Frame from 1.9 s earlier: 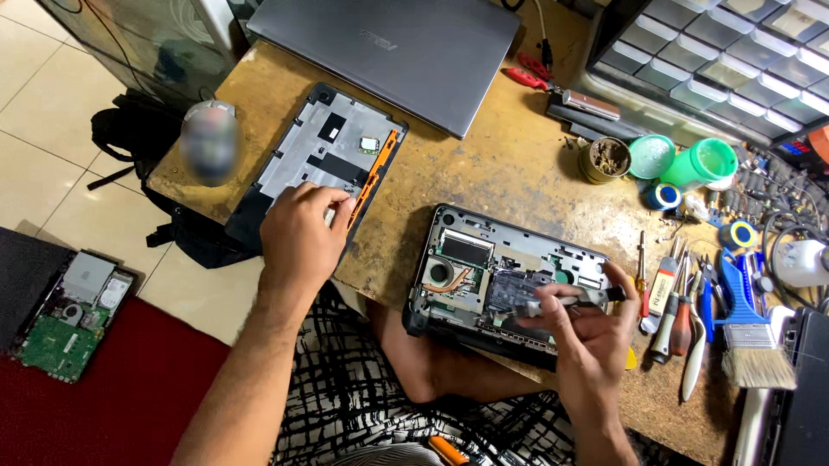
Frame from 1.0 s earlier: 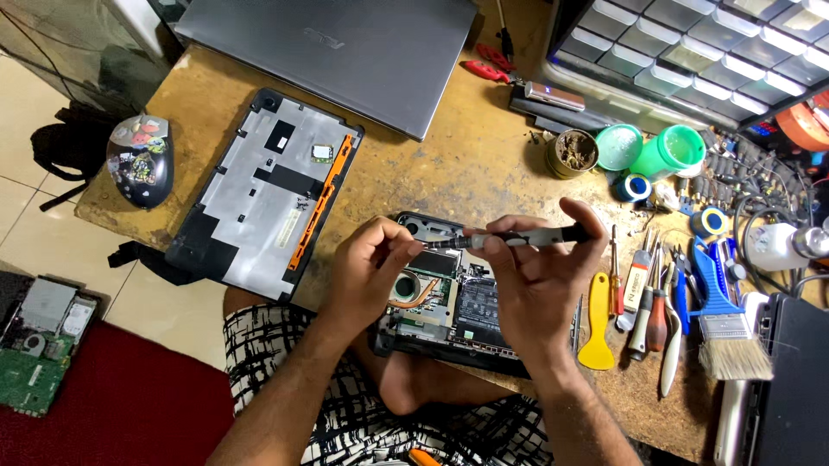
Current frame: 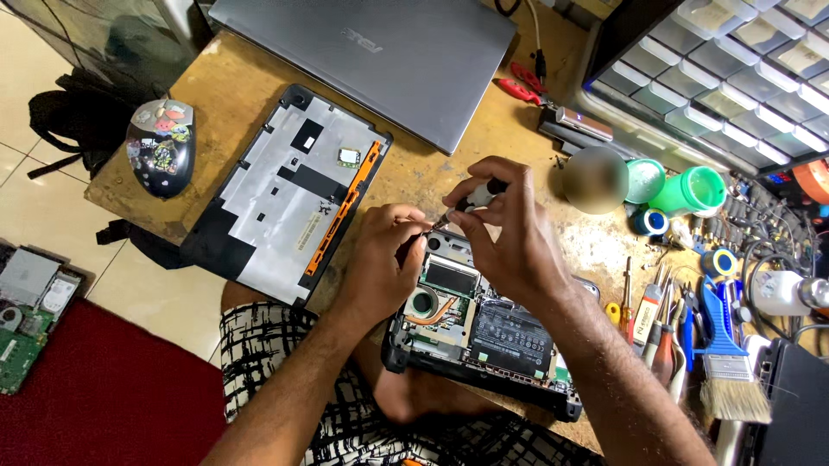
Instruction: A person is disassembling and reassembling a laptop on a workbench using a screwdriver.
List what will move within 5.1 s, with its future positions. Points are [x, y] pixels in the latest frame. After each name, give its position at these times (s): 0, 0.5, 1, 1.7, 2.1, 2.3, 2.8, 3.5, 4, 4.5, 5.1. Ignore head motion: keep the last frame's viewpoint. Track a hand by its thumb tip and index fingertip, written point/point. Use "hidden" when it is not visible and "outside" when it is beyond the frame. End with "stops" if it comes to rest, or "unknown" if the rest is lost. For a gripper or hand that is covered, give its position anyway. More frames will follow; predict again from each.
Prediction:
black and silver precision screwdriver: [471, 201] [455, 200] [459, 207] hidden hidden hidden hidden hidden [533, 227] [661, 355] [674, 384]
left hand: [421, 237]/[432, 228] [423, 238]/[430, 228] [448, 222]/[451, 203] [427, 214]/[433, 200] [310, 212]/[310, 205] [319, 213]/[317, 208] [324, 206]/[331, 213] [404, 226]/[417, 231] [428, 247]/[425, 246] [531, 319]/[525, 320] [572, 352]/[578, 324]
right hand: [458, 212]/[478, 170] [438, 218]/[448, 181] [454, 208]/[436, 173] [445, 225]/[429, 190] [440, 223]/[428, 182] [442, 217]/[431, 181] [453, 216]/[428, 169] [445, 219]/[422, 171] [511, 223]/[563, 178] [648, 356]/[725, 354] [652, 390]/[704, 382]

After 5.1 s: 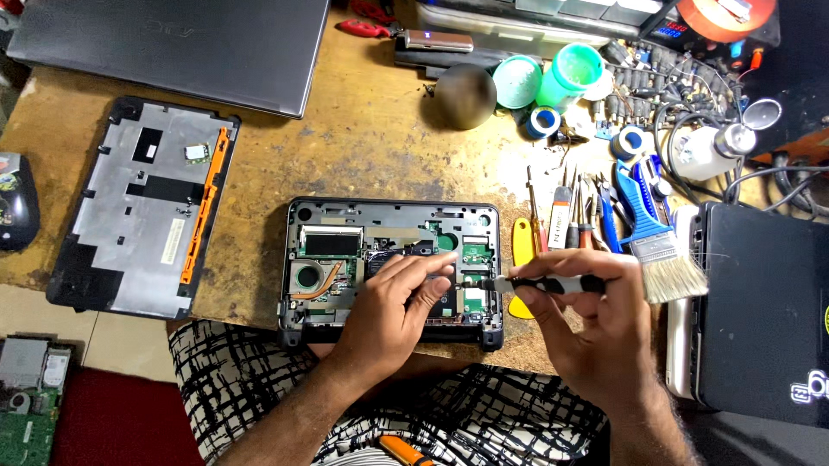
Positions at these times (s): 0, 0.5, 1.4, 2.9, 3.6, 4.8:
black and silver precision screwdriver: [541, 283] [508, 279] [493, 283] [480, 277] [570, 247] hidden
small wireless card with white label: [197, 153] [197, 153] [197, 153] hidden [202, 154] [485, 247]
left hand: [448, 282]/[456, 252] [441, 284]/[460, 251] [442, 275]/[471, 253] [323, 269]/[328, 236] [209, 165]/[199, 147] [490, 259]/[477, 239]
right hand: [525, 297]/[565, 272] [496, 295]/[512, 270] [471, 293]/[510, 281] [476, 276]/[488, 275] [545, 244]/[549, 228] [494, 270]/[494, 255]

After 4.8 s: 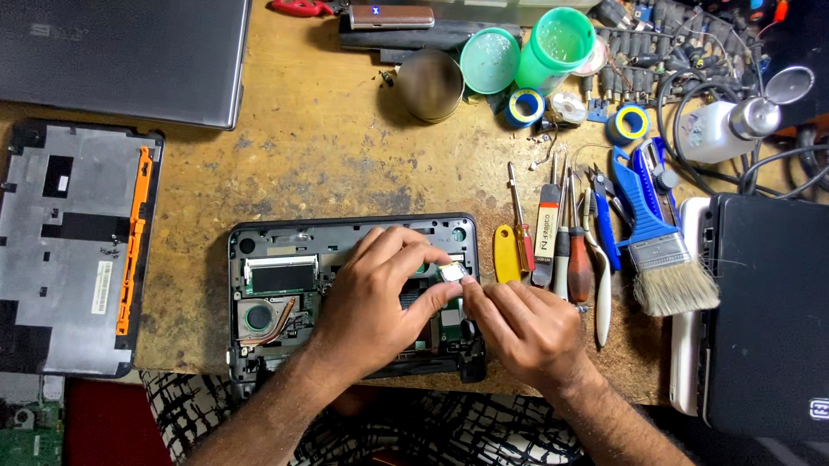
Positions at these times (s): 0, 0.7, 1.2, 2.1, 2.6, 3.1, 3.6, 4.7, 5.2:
black and silver precision screwdriver: hidden hidden hidden [493, 288] [541, 291] [500, 314] [471, 311] [502, 359] [532, 366]
left hand: [459, 287]/[444, 262] [442, 281]/[436, 285] [442, 282]/[437, 279] [444, 273]/[440, 266] [425, 291]/[436, 279] [88, 255]/[98, 236] [102, 238]/[116, 243] [357, 310]/[370, 329] [397, 300]/[408, 316]
right hand: [464, 297]/[464, 280] [461, 292]/[462, 288] [499, 292]/[462, 280] [464, 285]/[463, 281] [498, 279]/[488, 269] [529, 311]/[517, 302] [485, 311]/[480, 305] [522, 383]/[578, 364] [537, 389]/[603, 388]

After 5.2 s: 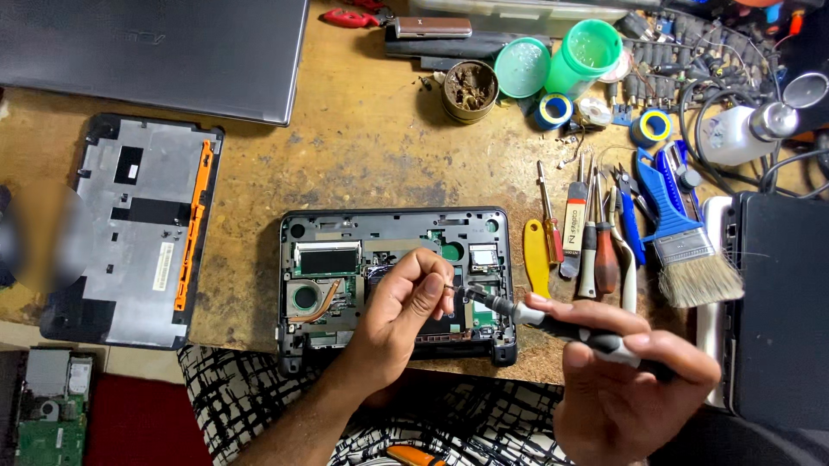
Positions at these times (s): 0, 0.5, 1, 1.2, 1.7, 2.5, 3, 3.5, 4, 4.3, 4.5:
black and silver precision screwdriver: [570, 331] [595, 294] [563, 273] [552, 271] [529, 267] [523, 268] [517, 273] [576, 312] [566, 342] [574, 348] [580, 345]
left hand: [438, 279]/[446, 296] [467, 269]/[475, 230] [467, 267]/[482, 229] [470, 265]/[483, 232] [469, 268]/[482, 232] [463, 271]/[481, 232] [413, 268]/[416, 235] [164, 218]/[164, 216] [187, 213]/[182, 227] [177, 209]/[182, 218] [157, 205]/[170, 203]
right hand: [576, 352]/[639, 349] [594, 302]/[641, 281] [553, 279]/[575, 254] [541, 282]/[557, 256] [538, 283]/[528, 260] [519, 292]/[510, 250] [528, 292]/[520, 255] [551, 323]/[575, 308] [536, 344]/[551, 338] [542, 354]/[556, 342] [551, 351]/[567, 338]

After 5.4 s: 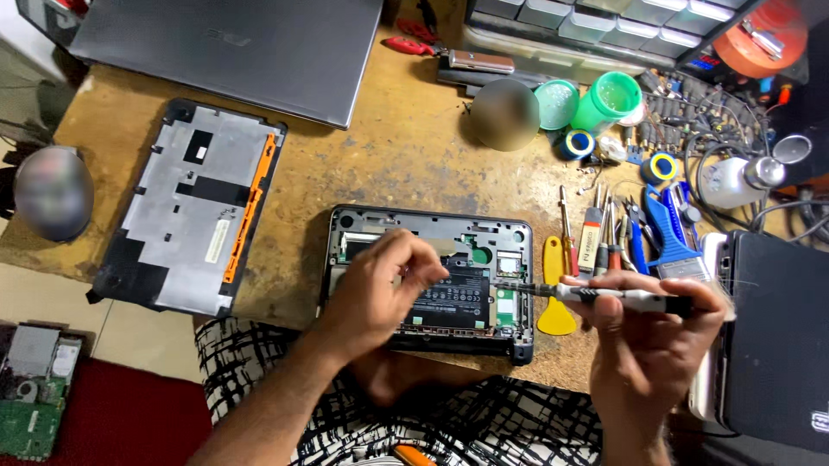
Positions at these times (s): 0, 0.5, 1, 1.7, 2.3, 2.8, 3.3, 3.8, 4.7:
black and silver precision screwdriver: [602, 296] [600, 295] [605, 295] [558, 268] [535, 263] [543, 263] [531, 264] [542, 267] [558, 271]
left hand: [442, 275]/[433, 274] [493, 284]/[489, 281] [491, 279]/[487, 284] [470, 290]/[517, 255] [521, 275]/[523, 246] [541, 273]/[528, 262] [532, 278]/[526, 257] [491, 262]/[503, 256] [507, 269]/[505, 263]
right hand: [611, 305]/[667, 293] [600, 305]/[652, 294] [598, 306]/[655, 304] [533, 276]/[558, 248] [514, 276]/[538, 253] [514, 273]/[551, 261] [522, 272]/[516, 234] [526, 273]/[514, 243] [534, 279]/[529, 273]

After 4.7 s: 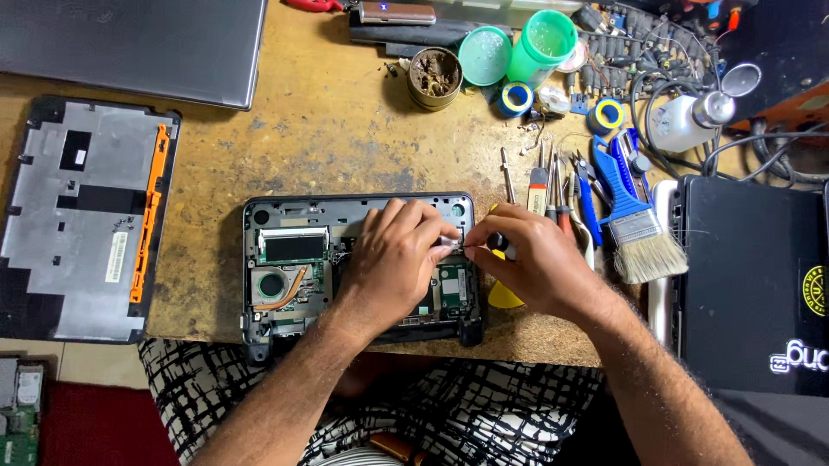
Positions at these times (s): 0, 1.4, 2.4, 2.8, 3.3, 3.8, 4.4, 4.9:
black and silver precision screwdriver: [500, 243] [488, 242] [493, 229] [502, 238] [494, 243] [498, 222] [486, 242] [485, 245]
left hand: [448, 247]/[447, 240] [446, 249]/[447, 246] [451, 246]/[449, 247] [451, 255]/[451, 250] [452, 257]/[453, 254] [452, 257]/[454, 256] [435, 235]/[441, 218] [440, 249]/[454, 209]

